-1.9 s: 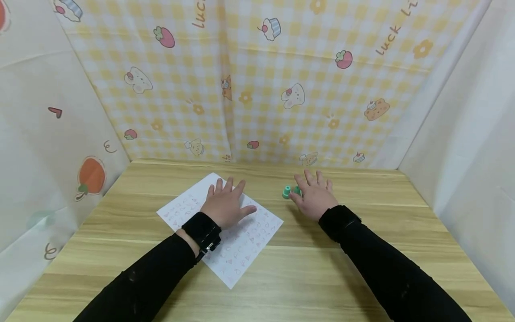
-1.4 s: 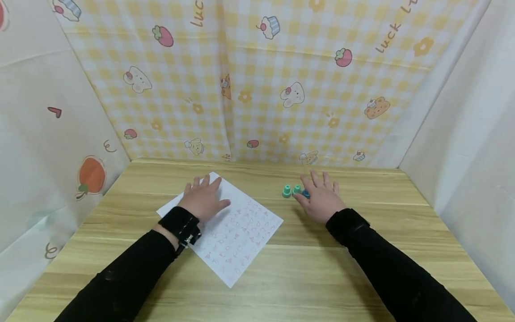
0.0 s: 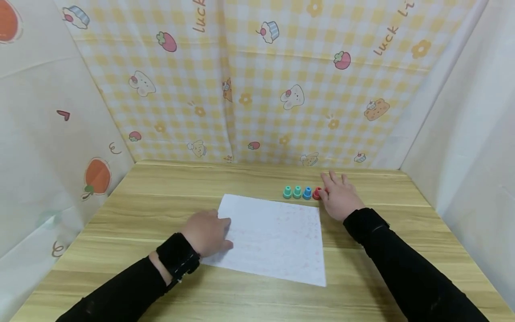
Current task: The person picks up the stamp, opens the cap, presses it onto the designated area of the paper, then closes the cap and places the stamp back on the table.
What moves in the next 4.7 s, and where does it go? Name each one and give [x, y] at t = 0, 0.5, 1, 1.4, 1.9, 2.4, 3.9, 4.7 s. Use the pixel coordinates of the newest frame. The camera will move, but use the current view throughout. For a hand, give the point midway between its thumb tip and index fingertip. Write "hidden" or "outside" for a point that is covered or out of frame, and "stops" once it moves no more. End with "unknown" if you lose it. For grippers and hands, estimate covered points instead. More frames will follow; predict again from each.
white paper sheet with stamp marks: [267, 238] [285, 241] [285, 241] [280, 238] [278, 237] stops
red stamp: hidden [326, 194] [326, 192] [322, 186] [306, 188] [301, 188] [272, 193] [281, 190]
red stamp cap: hidden [326, 198] [325, 197] [318, 189] [302, 189] [296, 190] [264, 193] [249, 185]
left hand: [224, 241] [239, 250] [240, 250] [237, 248] [237, 240] [238, 237] [264, 195] [250, 187]
right hand: [319, 183] [328, 187] [328, 189] [322, 186] [307, 186] [301, 187] [267, 194] [278, 188]

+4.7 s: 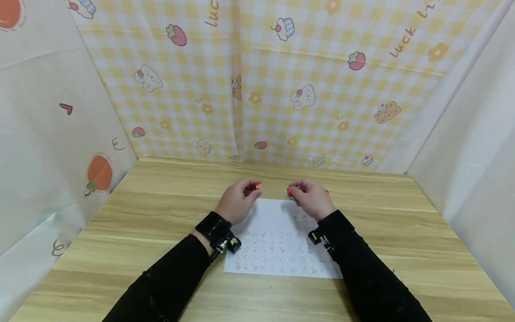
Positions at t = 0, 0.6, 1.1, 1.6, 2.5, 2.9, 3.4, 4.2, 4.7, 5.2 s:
red stamp: [290, 191] [286, 201] [286, 202] [286, 203] [289, 199] [292, 192] [284, 196] [281, 200] [281, 202] [298, 195]
red stamp cap: [257, 186] [258, 188] [259, 189] [260, 189] [261, 190] [264, 191] [272, 196] [274, 200] [274, 202] [291, 196]
left hand: [258, 188] [259, 189] [258, 189] [260, 190] [261, 192] [264, 193] [272, 199] [275, 203] [275, 205] [271, 199]
right hand: [287, 190] [283, 201] [285, 203] [285, 202] [285, 200] [287, 192] [279, 198] [275, 203] [275, 205] [294, 196]

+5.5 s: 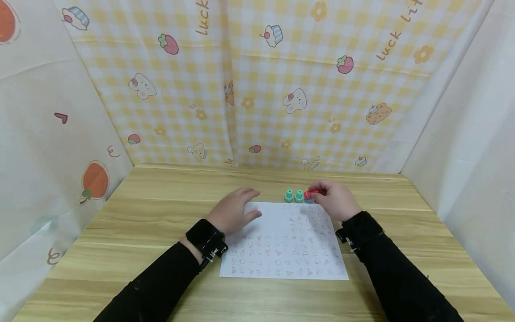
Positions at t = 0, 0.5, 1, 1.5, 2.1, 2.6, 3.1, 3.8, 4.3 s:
red stamp: [311, 193] [346, 200] hidden hidden hidden hidden [356, 209] stops
red stamp cap: [307, 195] [343, 203] hidden hidden hidden hidden hidden hidden hidden
coral red stamp: [319, 196] [319, 196] [319, 196] [319, 196] [318, 197] [311, 184] [280, 192] [273, 200] [273, 201]
coral red stamp cap: hidden [319, 201] [319, 201] [319, 201] [318, 201] [307, 187] [275, 194] [266, 201] [265, 202]
left hand: [257, 204] [246, 200] unknown
right hand: [309, 194] [342, 200] [352, 209] [325, 195] [317, 192] [306, 185] [278, 193] [267, 202] [265, 204]

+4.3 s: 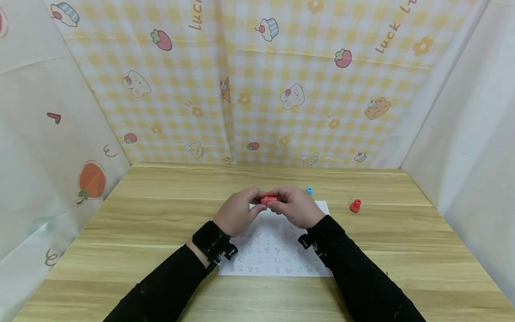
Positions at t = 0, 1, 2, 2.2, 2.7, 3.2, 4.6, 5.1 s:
coral red stamp: [270, 199] [269, 201] [269, 201] [271, 201] [276, 195] [280, 194] [283, 207] [282, 206]
left hand: [264, 204] [263, 206] [263, 206] [262, 206] [258, 200] stops
right hand: [263, 202] [262, 203] [263, 202] [264, 202] [271, 197] [278, 193] [279, 209] [279, 209]

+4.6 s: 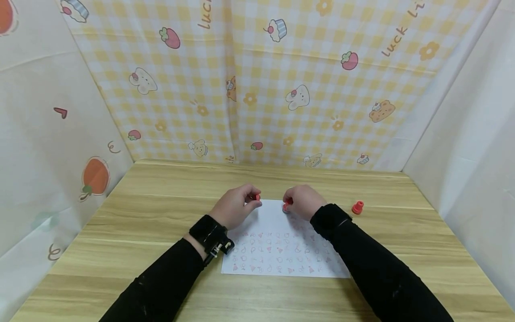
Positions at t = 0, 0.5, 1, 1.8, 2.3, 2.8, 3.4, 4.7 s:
coral red stamp: [286, 207] [286, 206] [284, 207] [288, 196] [279, 205] [278, 206] [278, 207] [331, 190]
coral red stamp cap: [257, 197] [258, 197] [259, 197] [264, 201] [270, 205] [272, 205] [272, 206] [325, 192]
left hand: [258, 200] [259, 200] [259, 200] [265, 204] [272, 209] [273, 209] [273, 211] [257, 204]
right hand: [282, 209] [283, 209] [283, 209] [283, 198] [275, 207] [274, 208] [275, 210] [328, 193]

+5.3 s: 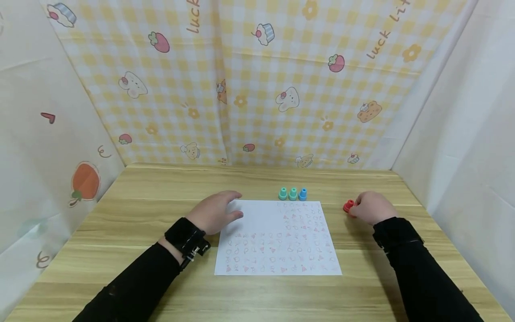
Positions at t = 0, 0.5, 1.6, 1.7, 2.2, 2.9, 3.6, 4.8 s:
blue stamp: [303, 194] [303, 194] [303, 194] [303, 194] [302, 195] [300, 195] [295, 192] [276, 202]
right hand: [352, 215] [354, 219] [305, 189] [302, 190] [299, 191] [299, 194] [294, 192] [276, 202]

